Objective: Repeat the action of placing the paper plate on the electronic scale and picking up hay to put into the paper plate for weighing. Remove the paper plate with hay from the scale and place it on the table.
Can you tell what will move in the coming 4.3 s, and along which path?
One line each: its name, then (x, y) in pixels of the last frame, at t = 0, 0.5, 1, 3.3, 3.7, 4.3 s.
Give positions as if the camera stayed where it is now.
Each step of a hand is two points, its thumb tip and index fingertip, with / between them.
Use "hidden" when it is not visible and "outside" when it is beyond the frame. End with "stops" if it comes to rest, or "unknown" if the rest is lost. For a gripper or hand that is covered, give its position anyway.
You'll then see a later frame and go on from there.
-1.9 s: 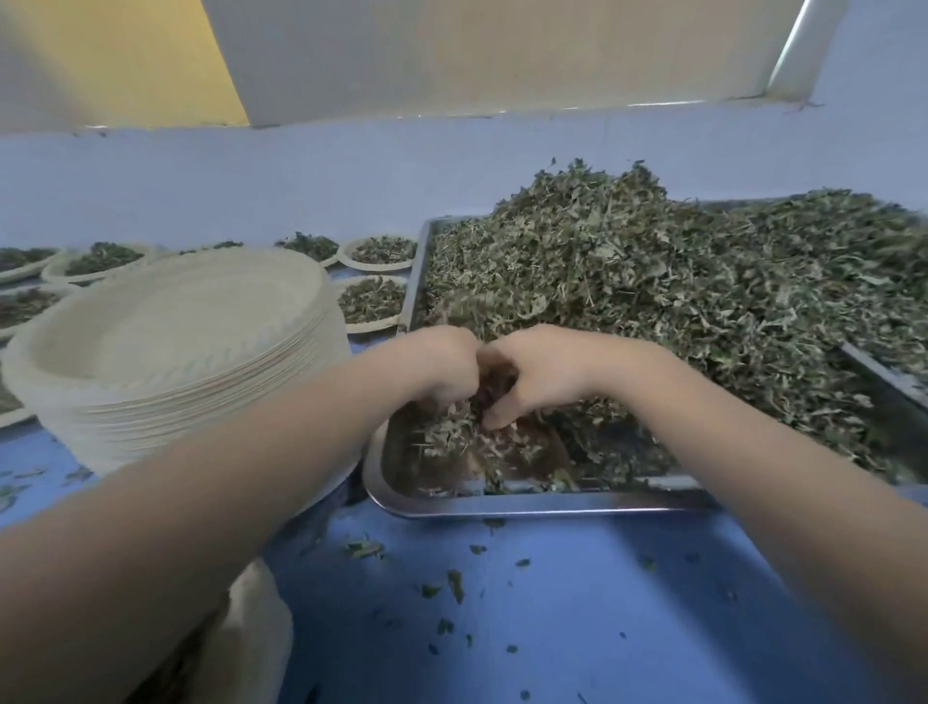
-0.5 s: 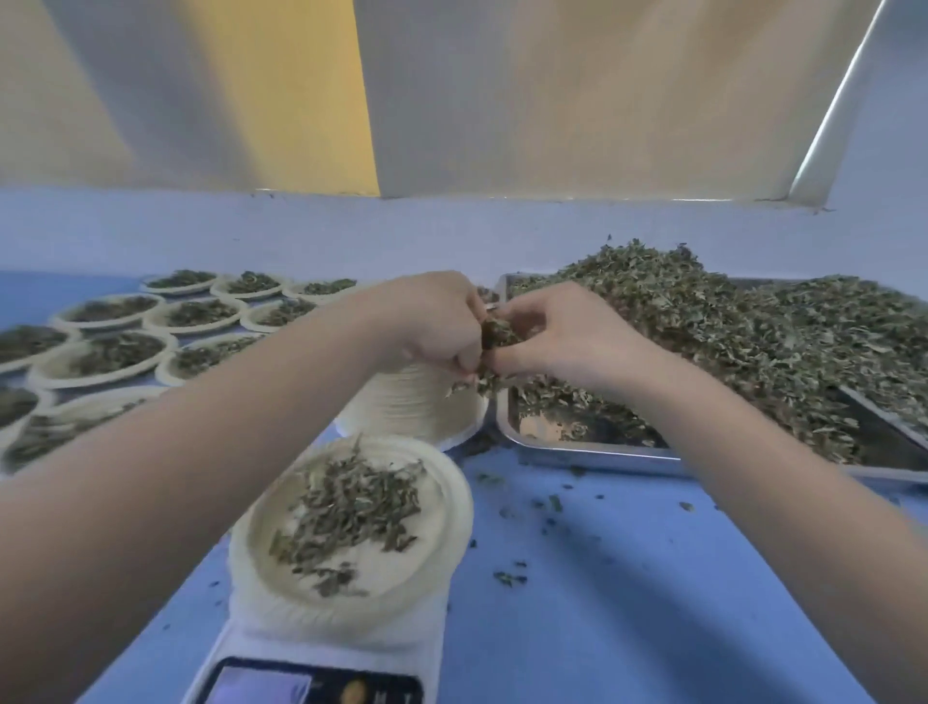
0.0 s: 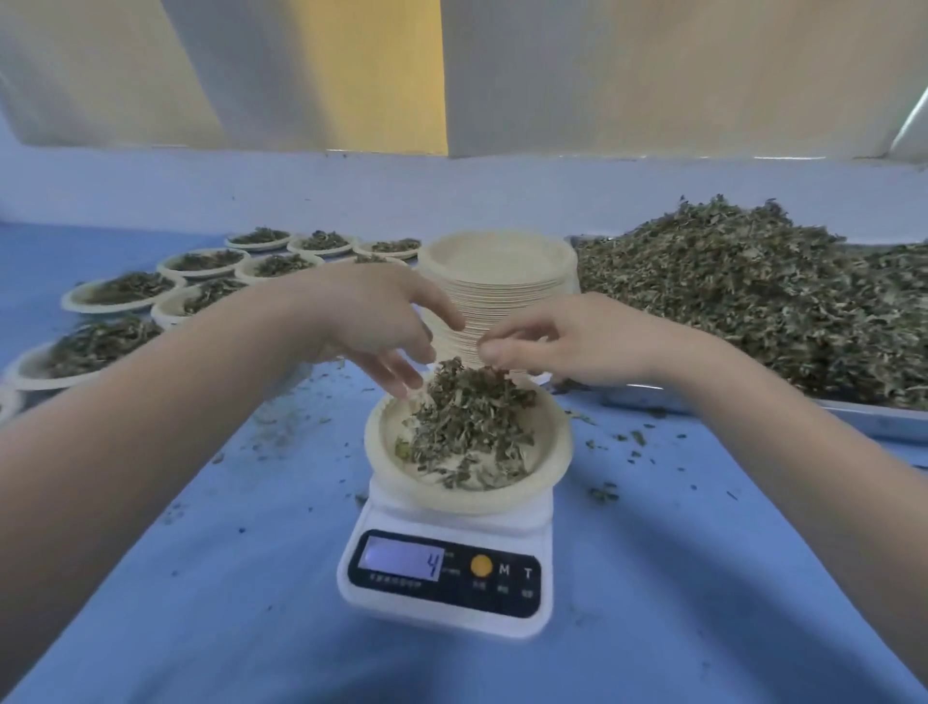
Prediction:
beige paper plate: (468, 443) (468, 443) (468, 443) (8, 349) (14, 338) (14, 338)
handful of hay: (471, 399) (471, 399) (471, 399) outside outside hidden
left hand: (433, 356)/(469, 330) (427, 343)/(458, 339) (423, 352)/(453, 338) unknown
right hand: (472, 350)/(465, 348) (447, 340)/(445, 337) (477, 367)/(477, 344) (61, 316)/(59, 325) (34, 227)/(50, 245) (514, 214)/(530, 216)

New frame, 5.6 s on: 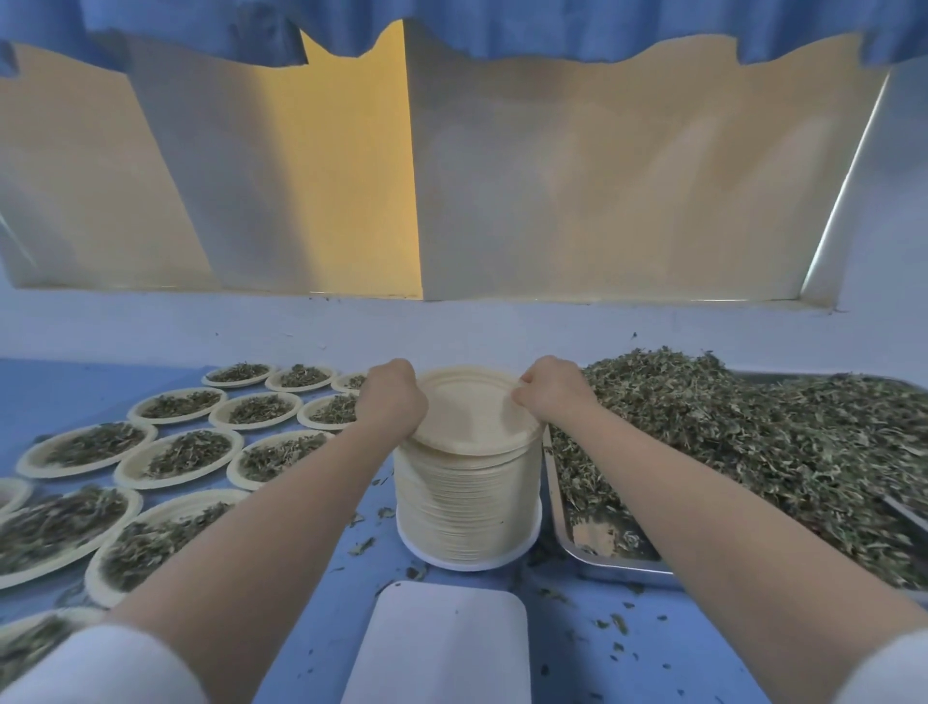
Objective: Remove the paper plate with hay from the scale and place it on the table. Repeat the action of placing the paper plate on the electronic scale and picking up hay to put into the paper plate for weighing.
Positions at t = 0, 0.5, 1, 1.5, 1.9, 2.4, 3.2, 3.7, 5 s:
beige paper plate: (470, 411) (466, 386) (432, 608) (437, 634) (446, 634) (444, 631) (444, 637) (438, 643) (438, 643)
left hand: (398, 393)/(404, 390) (385, 364)/(385, 351) (352, 576)/(339, 566) (368, 603)/(361, 607) (377, 595)/(360, 605) (367, 592)/(360, 607) (412, 568)/(368, 531) (620, 530)/(614, 485) (632, 549)/(617, 521)
right hand: (531, 394)/(532, 401) (524, 353)/(529, 356) (509, 552)/(502, 550) (498, 568)/(503, 588) (507, 568)/(511, 576) (506, 579)/(512, 579) (507, 570)/(525, 559) (646, 515)/(649, 482) (625, 545)/(618, 511)

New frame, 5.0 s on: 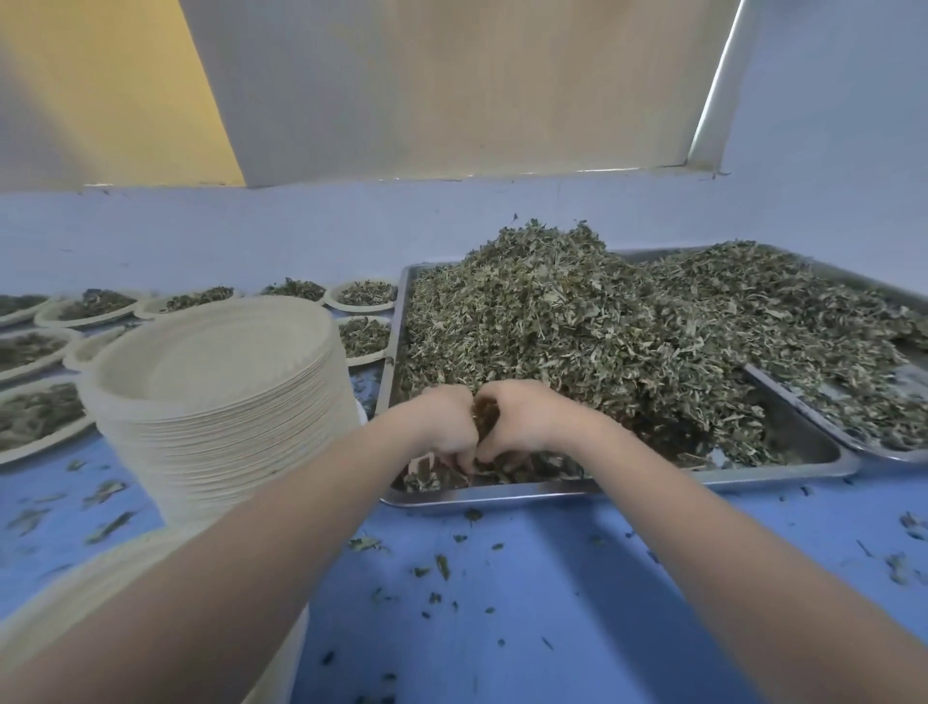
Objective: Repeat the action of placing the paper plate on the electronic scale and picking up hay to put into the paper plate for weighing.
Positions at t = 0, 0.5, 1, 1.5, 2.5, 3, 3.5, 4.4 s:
handful of hay: (484, 417) (387, 380) outside stops
handful of hay: hidden hidden hidden hidden (466, 397) (477, 400) (257, 436) (132, 452)
left hand: (477, 465)/(467, 433) (351, 448)/(361, 415) (16, 681)/(120, 504) (186, 535)/(224, 495) (436, 424)/(446, 404) (456, 438)/(465, 421) (195, 523)/(214, 489) (122, 539)/(118, 492)
right hand: (472, 462)/(468, 422) (368, 445)/(362, 372) outside/(63, 541) (173, 558)/(204, 495) (453, 434)/(450, 406) (467, 430)/(458, 409) (194, 517)/(167, 477) (78, 501)/(31, 514)

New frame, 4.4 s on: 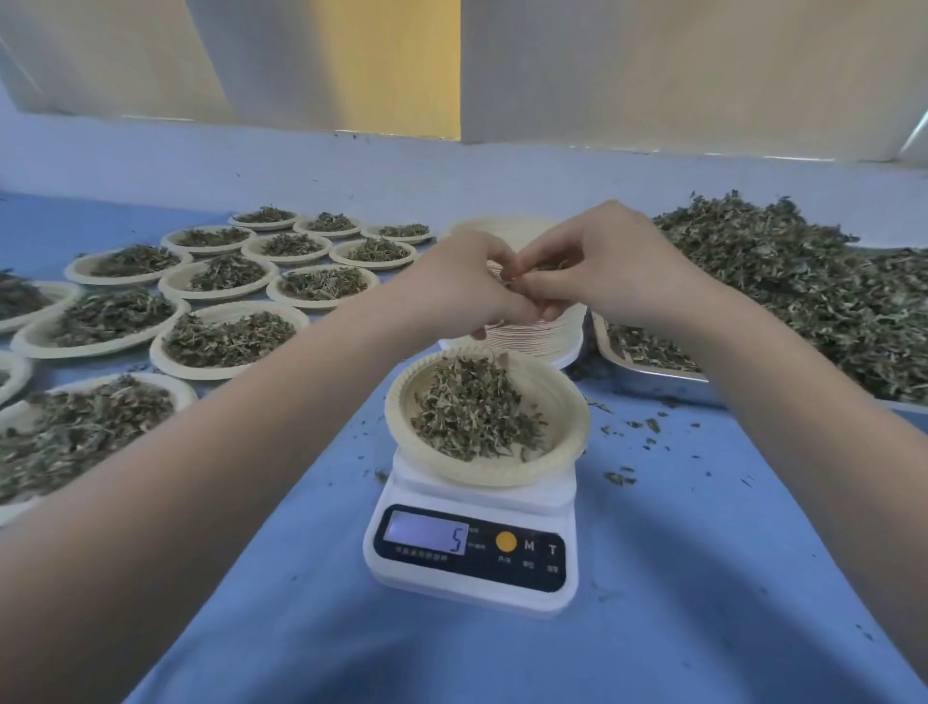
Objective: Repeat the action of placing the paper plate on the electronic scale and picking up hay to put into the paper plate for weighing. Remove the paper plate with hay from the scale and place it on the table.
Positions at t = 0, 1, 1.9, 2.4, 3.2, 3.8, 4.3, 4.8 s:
beige paper plate: (487, 415) (487, 415) (487, 415) (487, 415) (487, 417) (313, 315) outside outside
handful of hay: (473, 412) (473, 412) (473, 412) (473, 412) (481, 409) (290, 307) outside outside
handful of hay: (512, 279) (537, 296) (536, 316) (505, 398) hidden hidden hidden hidden
left hand: (538, 313)/(530, 290) (550, 330)/(555, 317) (528, 374)/(523, 326) (522, 348)/(517, 297) (416, 356)/(407, 372) (172, 292)/(201, 299) outside outside
right hand: (516, 287)/(502, 285) (532, 303)/(519, 292) (512, 284)/(511, 294) (509, 267)/(494, 291) (563, 461)/(532, 373) (393, 355)/(377, 283) (69, 292)/(80, 239) outside

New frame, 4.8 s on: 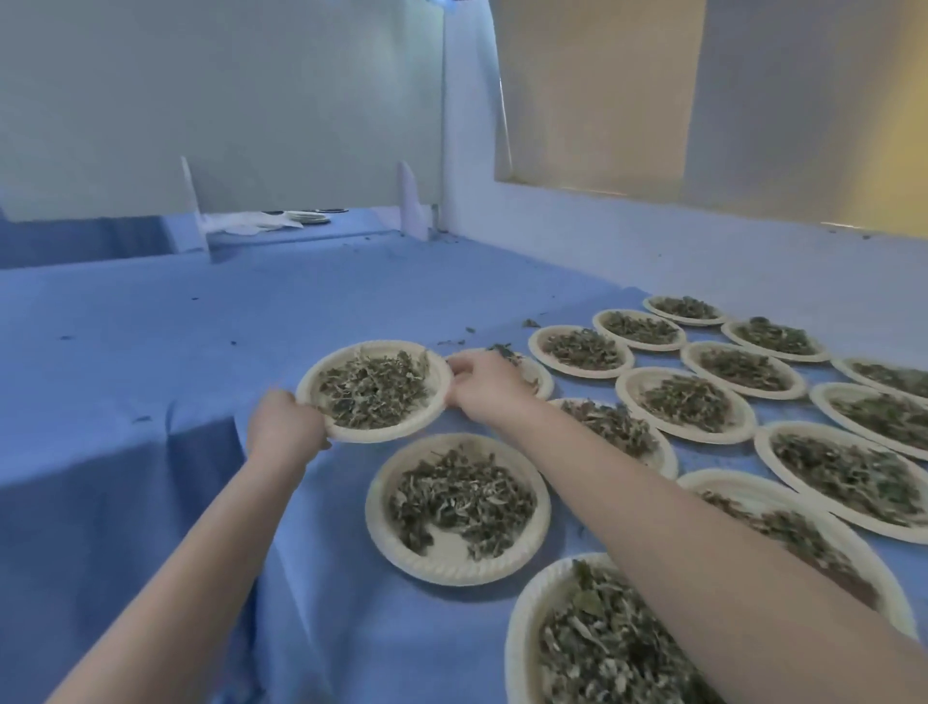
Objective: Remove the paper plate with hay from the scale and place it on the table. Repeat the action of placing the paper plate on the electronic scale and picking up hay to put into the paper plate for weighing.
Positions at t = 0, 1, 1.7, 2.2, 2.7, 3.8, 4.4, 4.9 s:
beige paper plate: (374, 390) (376, 417) hidden hidden hidden hidden hidden hidden
handful of hay: (371, 389) (376, 415) hidden hidden hidden hidden hidden hidden
left hand: (299, 422)/(312, 418) (519, 361)/(520, 343) outside outside unknown
right hand: (452, 388)/(440, 391) (548, 362)/(535, 323) unknown

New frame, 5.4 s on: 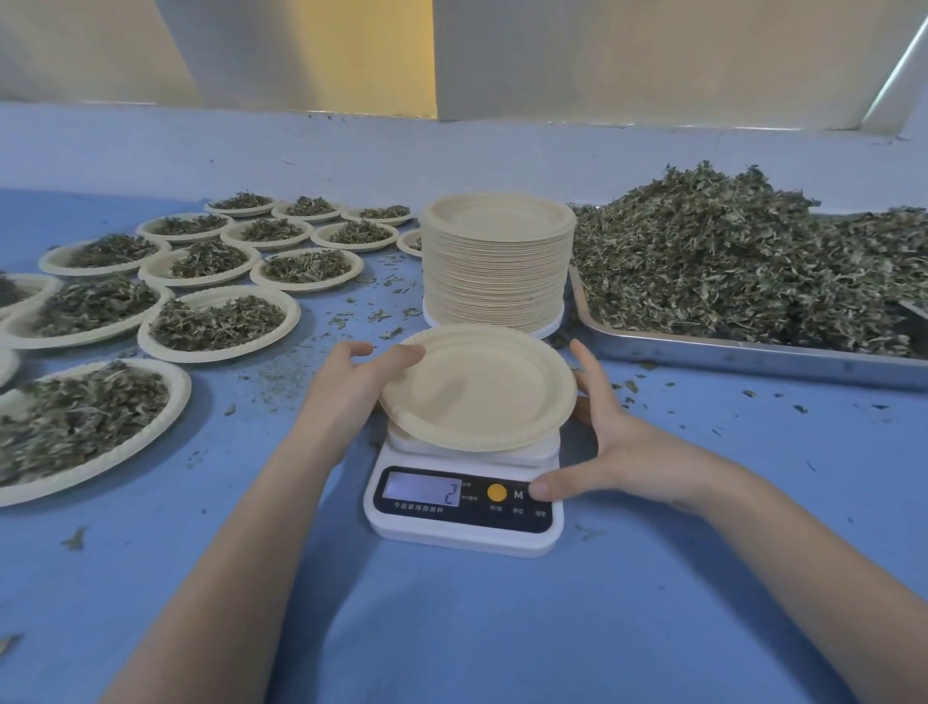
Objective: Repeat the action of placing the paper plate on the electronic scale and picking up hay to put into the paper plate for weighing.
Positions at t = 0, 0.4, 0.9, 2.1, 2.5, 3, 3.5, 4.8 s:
handful of hay: hidden hidden hidden (704, 224) (713, 198) (622, 210) (493, 351) (488, 374)
left hand: (424, 344)/(388, 344) (426, 342)/(378, 338) (593, 298)/(589, 263) (675, 250)/(695, 183) (690, 261)/(682, 193) (585, 278)/(635, 244) (431, 331)/(455, 292) (434, 320)/(457, 298)
right hand: (526, 496)/(569, 333) (537, 458)/(580, 328) (583, 323)/(617, 262) (701, 254)/(705, 194) (698, 195)/(717, 167) (594, 196)/(600, 175) (481, 288)/(473, 276) (486, 365)/(468, 311)

